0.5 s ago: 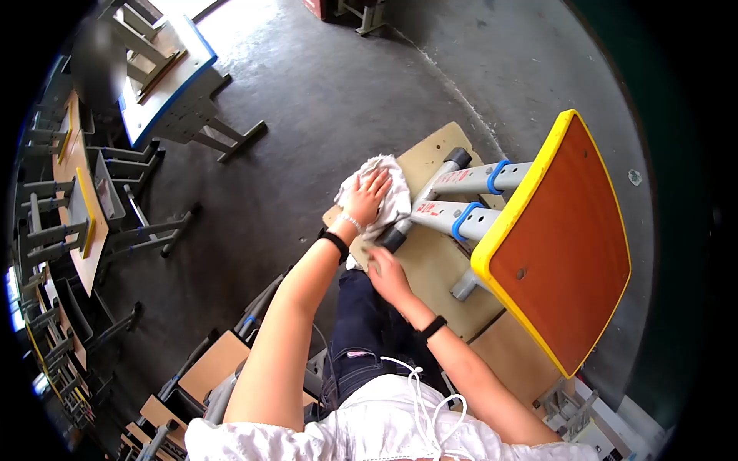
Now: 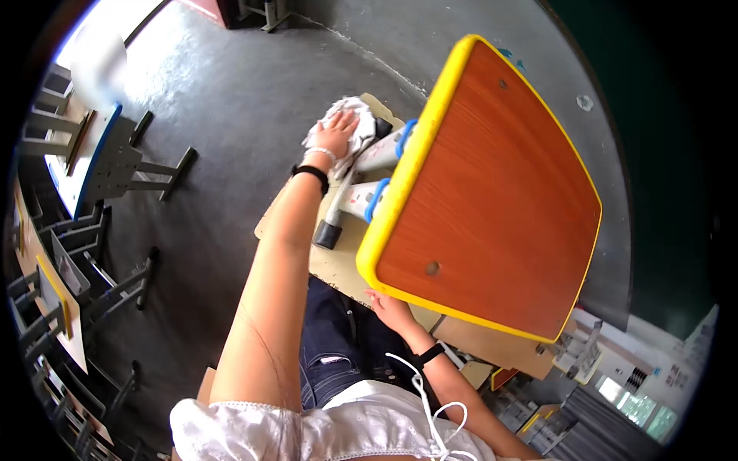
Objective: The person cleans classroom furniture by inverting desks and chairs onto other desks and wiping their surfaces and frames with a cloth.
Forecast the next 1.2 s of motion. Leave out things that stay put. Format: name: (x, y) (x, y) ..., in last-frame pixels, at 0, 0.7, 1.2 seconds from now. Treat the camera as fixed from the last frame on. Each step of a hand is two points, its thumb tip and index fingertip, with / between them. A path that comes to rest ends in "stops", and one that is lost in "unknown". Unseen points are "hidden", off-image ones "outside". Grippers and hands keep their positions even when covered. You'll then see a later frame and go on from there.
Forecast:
white cleaning cloth: (344, 129) (291, 222) (395, 306)
left hand: (343, 142)/(356, 120) (291, 247)/(288, 229) (395, 320)/(389, 311)
right hand: (376, 296)/(371, 291) (422, 340)/(418, 335) (461, 374)/(459, 370)

